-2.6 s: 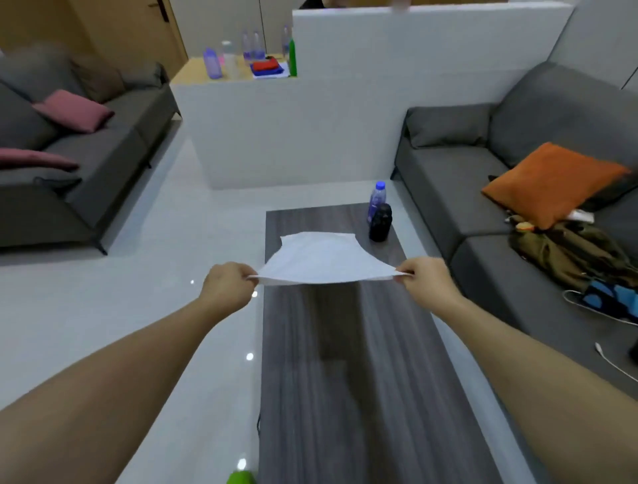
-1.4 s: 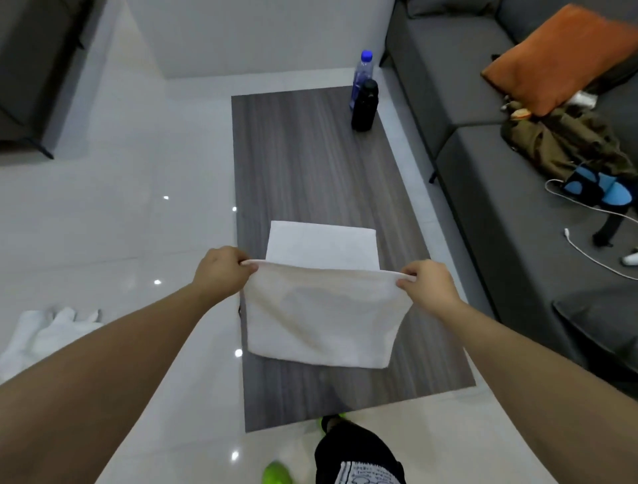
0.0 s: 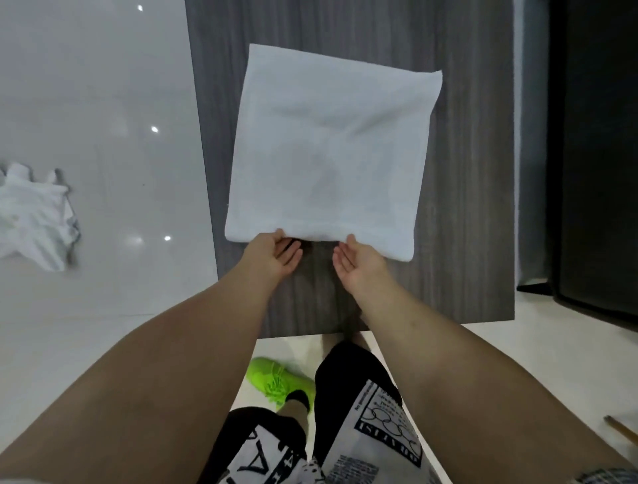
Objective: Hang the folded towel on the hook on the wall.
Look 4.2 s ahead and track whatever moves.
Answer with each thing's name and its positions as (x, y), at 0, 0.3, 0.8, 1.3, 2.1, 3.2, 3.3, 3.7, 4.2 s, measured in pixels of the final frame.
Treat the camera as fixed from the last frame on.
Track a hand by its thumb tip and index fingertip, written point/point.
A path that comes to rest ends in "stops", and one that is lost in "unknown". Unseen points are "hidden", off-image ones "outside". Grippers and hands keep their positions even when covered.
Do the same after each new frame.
white towel: (329, 155) (312, 194) outside hidden hidden hidden hidden hidden outside
left hand: (290, 232)/(293, 233) (262, 261)/(260, 256) unknown
right hand: (343, 235)/(338, 238) (336, 266)/(339, 261) unknown

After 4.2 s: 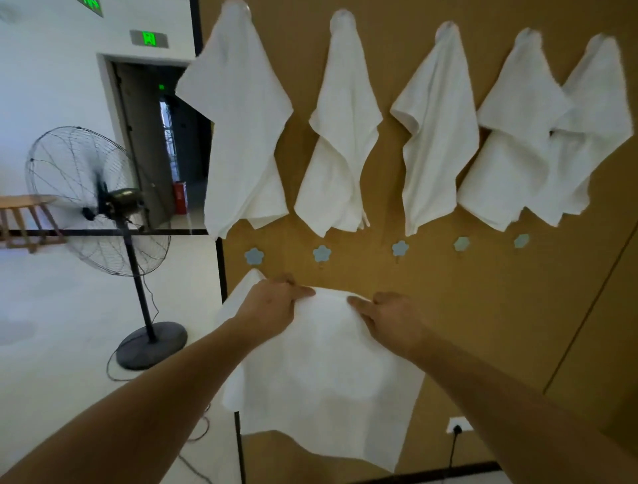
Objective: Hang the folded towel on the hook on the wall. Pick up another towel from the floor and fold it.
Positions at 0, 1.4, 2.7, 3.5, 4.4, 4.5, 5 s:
white towel: (327, 377) (314, 335) hidden hidden hidden hidden hidden
left hand: (291, 293)/(310, 288) (316, 306)/(314, 300) unknown
right hand: (367, 322)/(354, 302) (330, 296)/(322, 296) unknown

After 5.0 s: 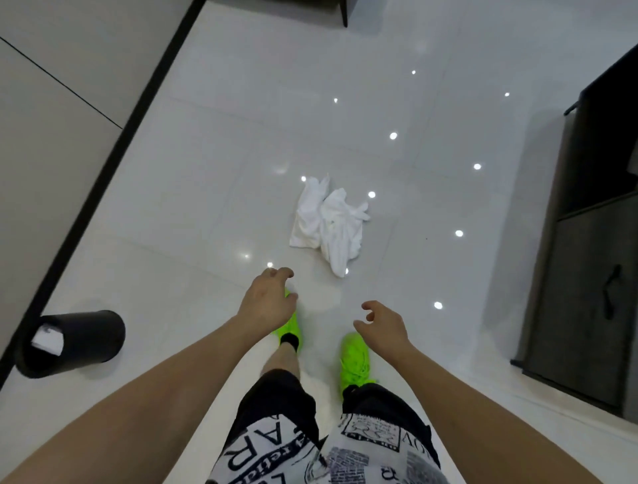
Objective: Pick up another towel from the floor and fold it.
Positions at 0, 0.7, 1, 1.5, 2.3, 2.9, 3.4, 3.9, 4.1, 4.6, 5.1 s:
white towel: (308, 214) (308, 214) (308, 214) (311, 209) (355, 175) outside outside outside outside hidden outside
left hand: (292, 293)/(289, 273) (283, 209)/(283, 204) (288, 213)/(288, 208) (290, 225)/(291, 220) (379, 114)/(375, 115) unknown
right hand: (355, 322)/(362, 307) (308, 224)/(315, 222) (309, 218)/(314, 213) (313, 232)/(314, 230) (382, 111)/(417, 126) unknown

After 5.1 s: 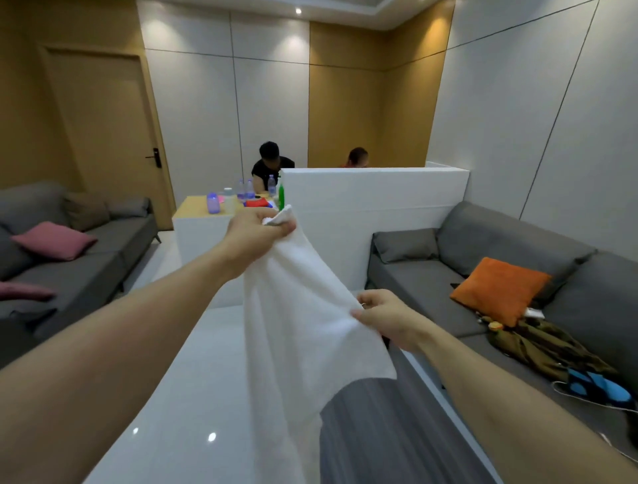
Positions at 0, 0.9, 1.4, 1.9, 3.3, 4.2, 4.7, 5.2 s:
white towel: (304, 334) (327, 238) (381, 380) outside (405, 286) outside outside outside
left hand: (294, 219)/(291, 223) (283, 207)/(283, 209) (332, 398)/(335, 399) outside (334, 218)/(332, 219) outside outside outside
right hand: (355, 314)/(352, 317) (381, 219)/(385, 223) (461, 397)/(448, 395) outside (479, 246)/(475, 249) outside outside outside

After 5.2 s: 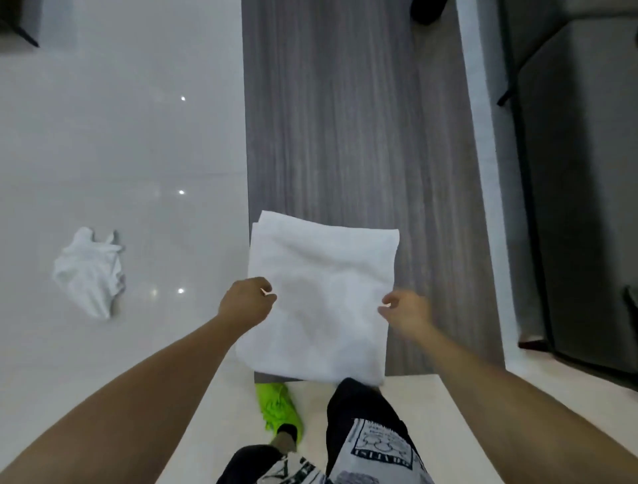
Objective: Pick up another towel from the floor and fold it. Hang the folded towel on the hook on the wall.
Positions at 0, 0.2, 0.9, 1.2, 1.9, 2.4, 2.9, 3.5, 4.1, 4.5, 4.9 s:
white towel: (321, 299) (321, 299) (314, 298) (300, 301) (55, 100) hidden hidden hidden hidden hidden hidden
left hand: (273, 294)/(270, 290) (286, 350)/(285, 347) (282, 365)/(279, 370) (270, 336)/(269, 336) unknown
right hand: (378, 310)/(382, 305) (345, 368)/(346, 368) (322, 377)/(325, 381) (331, 352)/(330, 345) unknown

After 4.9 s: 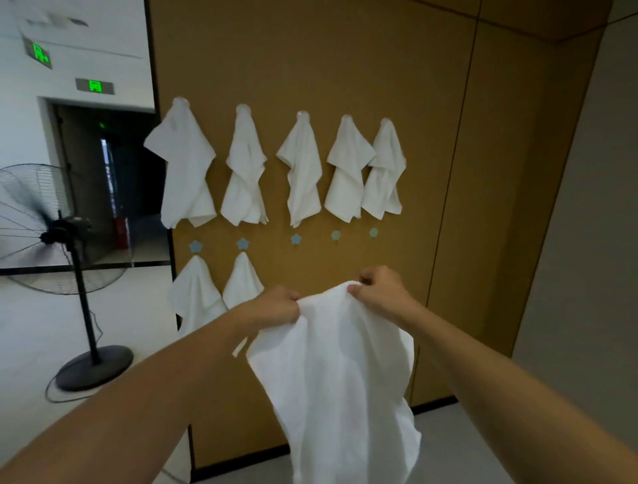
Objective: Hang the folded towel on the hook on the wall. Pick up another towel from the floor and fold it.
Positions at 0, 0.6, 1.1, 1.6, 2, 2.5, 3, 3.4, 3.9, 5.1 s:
white towel: (341, 384) (306, 289) (306, 262) (300, 270) (290, 274) (277, 278) (288, 271) hidden hidden hidden
left hand: (292, 317)/(305, 314) (289, 255)/(286, 255) (287, 245)/(292, 241) (291, 259)/(292, 255) (288, 259)/(289, 261) (285, 264)/(291, 261) (360, 290)/(369, 291) (529, 452)/(553, 447) unknown
right hand: (351, 285)/(358, 296) (312, 254)/(315, 256) (309, 246)/(305, 243) (300, 253)/(298, 252) (294, 253)/(293, 260) (280, 292)/(307, 283) (360, 317)/(391, 304) outside unknown

